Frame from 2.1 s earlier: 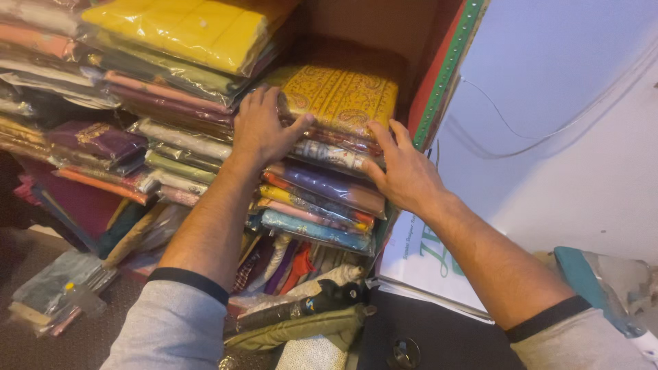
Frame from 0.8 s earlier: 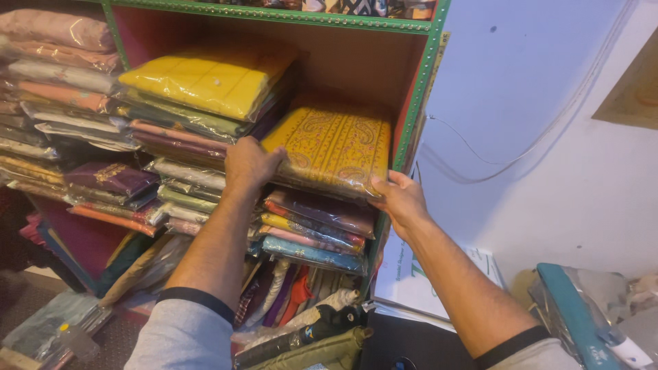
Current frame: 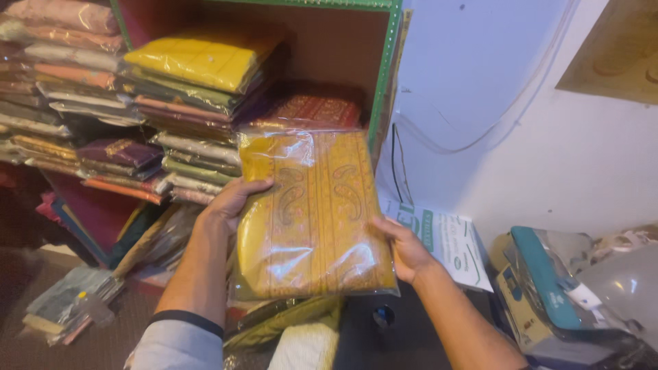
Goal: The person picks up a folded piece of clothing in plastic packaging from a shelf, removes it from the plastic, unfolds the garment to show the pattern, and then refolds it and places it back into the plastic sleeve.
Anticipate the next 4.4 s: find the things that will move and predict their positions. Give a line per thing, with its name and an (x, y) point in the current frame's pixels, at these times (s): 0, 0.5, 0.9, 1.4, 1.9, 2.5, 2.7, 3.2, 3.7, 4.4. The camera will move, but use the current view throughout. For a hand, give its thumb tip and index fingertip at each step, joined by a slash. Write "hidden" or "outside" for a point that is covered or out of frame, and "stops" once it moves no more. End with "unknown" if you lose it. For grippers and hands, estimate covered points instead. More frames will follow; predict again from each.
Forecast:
mustard yellow embroidered garment: (314, 211) (414, 347) outside outside outside outside outside outside outside (351, 357)
clear plastic sleeve: (314, 211) (419, 348) outside outside outside outside outside outside outside outside
left hand: (277, 183)/(276, 175) (359, 285)/(352, 275) (385, 361)/outside outside outside outside outside outside outside (358, 361)/(345, 329)
right hand: (366, 218)/(360, 215) (452, 334)/(455, 322) outside outside outside outside outside outside outside outside

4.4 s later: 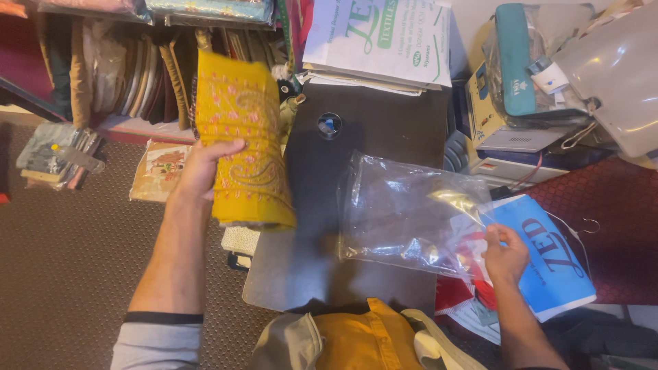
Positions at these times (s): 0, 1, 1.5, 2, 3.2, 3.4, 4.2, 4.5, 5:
mustard yellow embroidered garment: (243, 142) (323, 202) (341, 201) (388, 225) (336, 213) (298, 199) (338, 217) stops
clear plastic sleeve: (413, 214) (369, 284) stops
grey and yellow floral paisley scarf: hidden hidden hidden hidden (354, 216) (354, 216) (328, 208) (333, 206) (335, 204)
left hand: (250, 144)/(243, 119) (276, 201)/(266, 201) (404, 233)/(403, 202) (359, 268)/(359, 217) (295, 160)/(294, 161) (199, 142)/(204, 138) (247, 206)/(244, 180) (291, 217)/(280, 194) (377, 276)/(359, 213)
right hand: (492, 232)/(492, 227) (371, 250)/(373, 230) (417, 187)/(421, 192) (533, 242)/(529, 235) (373, 240)/(385, 218) (366, 241)/(382, 217) (370, 242)/(383, 226) (373, 242)/(382, 233) (369, 222)/(374, 216)

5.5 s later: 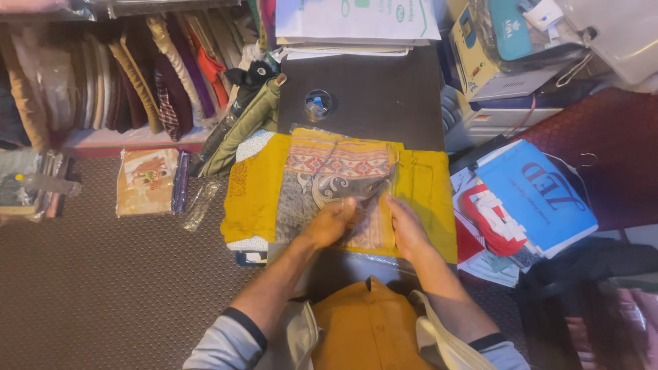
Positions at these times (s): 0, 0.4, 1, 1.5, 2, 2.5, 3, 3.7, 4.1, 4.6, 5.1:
grey and yellow floral paisley scarf: (335, 188) (327, 186) (299, 189) (289, 184) (321, 137) (349, 175) (353, 189) (354, 183) (357, 196) (365, 174) (375, 21)
left hand: (357, 200)/(362, 217) (258, 133)/(288, 136) (153, 169)/(178, 160) (140, 139)/(157, 150) (163, 89)/(198, 81) (236, 187)/(248, 182) (283, 172)/(268, 166) (365, 232)/(367, 224) (292, 162)/(260, 158) (281, 103)/(284, 103) unknown
right hand: (386, 195)/(385, 200) (367, 199)/(371, 193) (329, 242)/(336, 206) (333, 232)/(326, 223) (459, 129)/(441, 120) (452, 226)/(440, 221) (394, 227)/(388, 213) (372, 183)/(368, 189) (396, 203)/(398, 205) (436, 118)/(430, 129) outside

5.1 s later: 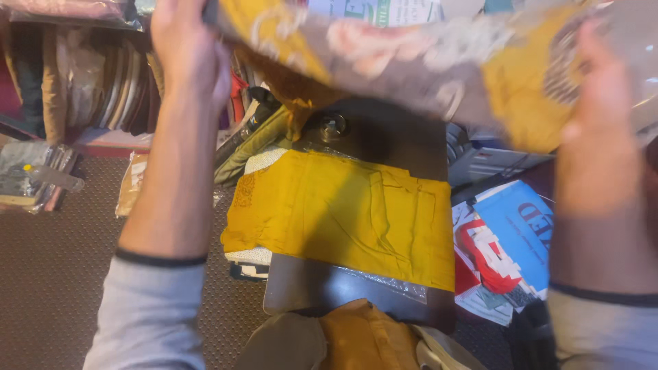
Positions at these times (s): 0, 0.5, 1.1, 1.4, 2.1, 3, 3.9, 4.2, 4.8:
grey and yellow floral paisley scarf: (401, 62) (352, 188) (353, 191) (356, 180) (356, 174) (361, 185) (431, 63) (405, 167) (371, 198)
right hand: (581, 25)/(547, 27) (426, 237)/(428, 237) (429, 263)/(439, 254) (352, 257)/(360, 222) (356, 224)/(351, 222) (405, 211)/(401, 200) unknown

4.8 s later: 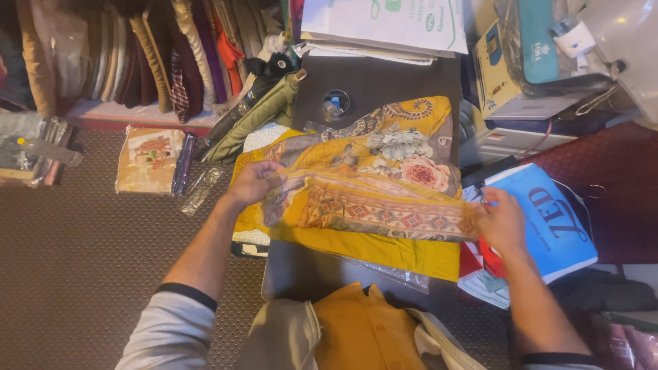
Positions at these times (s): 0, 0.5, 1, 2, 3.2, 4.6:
grey and yellow floral paisley scarf: (375, 180) (368, 174) (365, 175) (363, 189) (357, 196) (356, 199)
left hand: (284, 180)/(285, 171) (309, 196)/(302, 181) (327, 220)/(329, 193) (336, 239)/(328, 229) (285, 216)/(284, 204) (314, 204)/(312, 197)
right hand: (472, 206)/(480, 191) (369, 210)/(364, 190) (368, 217)/(367, 207) (364, 276)/(359, 264) (319, 210)/(324, 206) (328, 219)/(329, 205)

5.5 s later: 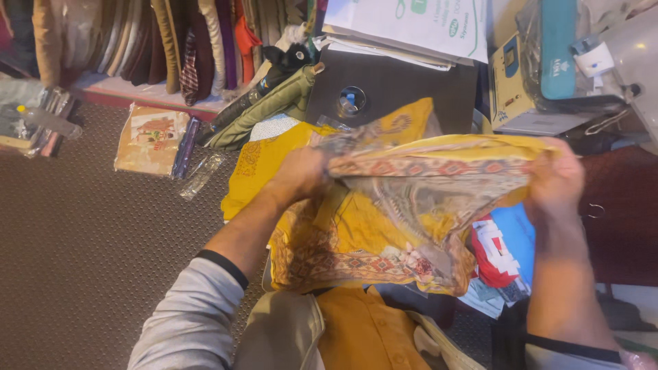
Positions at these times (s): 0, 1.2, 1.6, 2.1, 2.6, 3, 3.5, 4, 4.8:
grey and yellow floral paisley scarf: (391, 206) (420, 188) (405, 134) (386, 173) (387, 171) (383, 171) (389, 187) (389, 197) (406, 203)
left hand: (325, 178)/(331, 165) (324, 99)/(328, 111) (347, 1)/outside (340, 143)/(336, 115) (384, 223)/(392, 209) (422, 264)/(420, 244) (399, 286)/(400, 282) (409, 311)/(402, 302) (354, 223)/(348, 216)
right hand: (526, 156)/(537, 143) (625, 104)/(616, 97) (602, 34)/(607, 30) (469, 206)/(477, 209) (460, 237)/(460, 238) (462, 229)/(468, 236) (456, 259)/(455, 264) (418, 268)/(417, 268) (485, 268)/(483, 262)

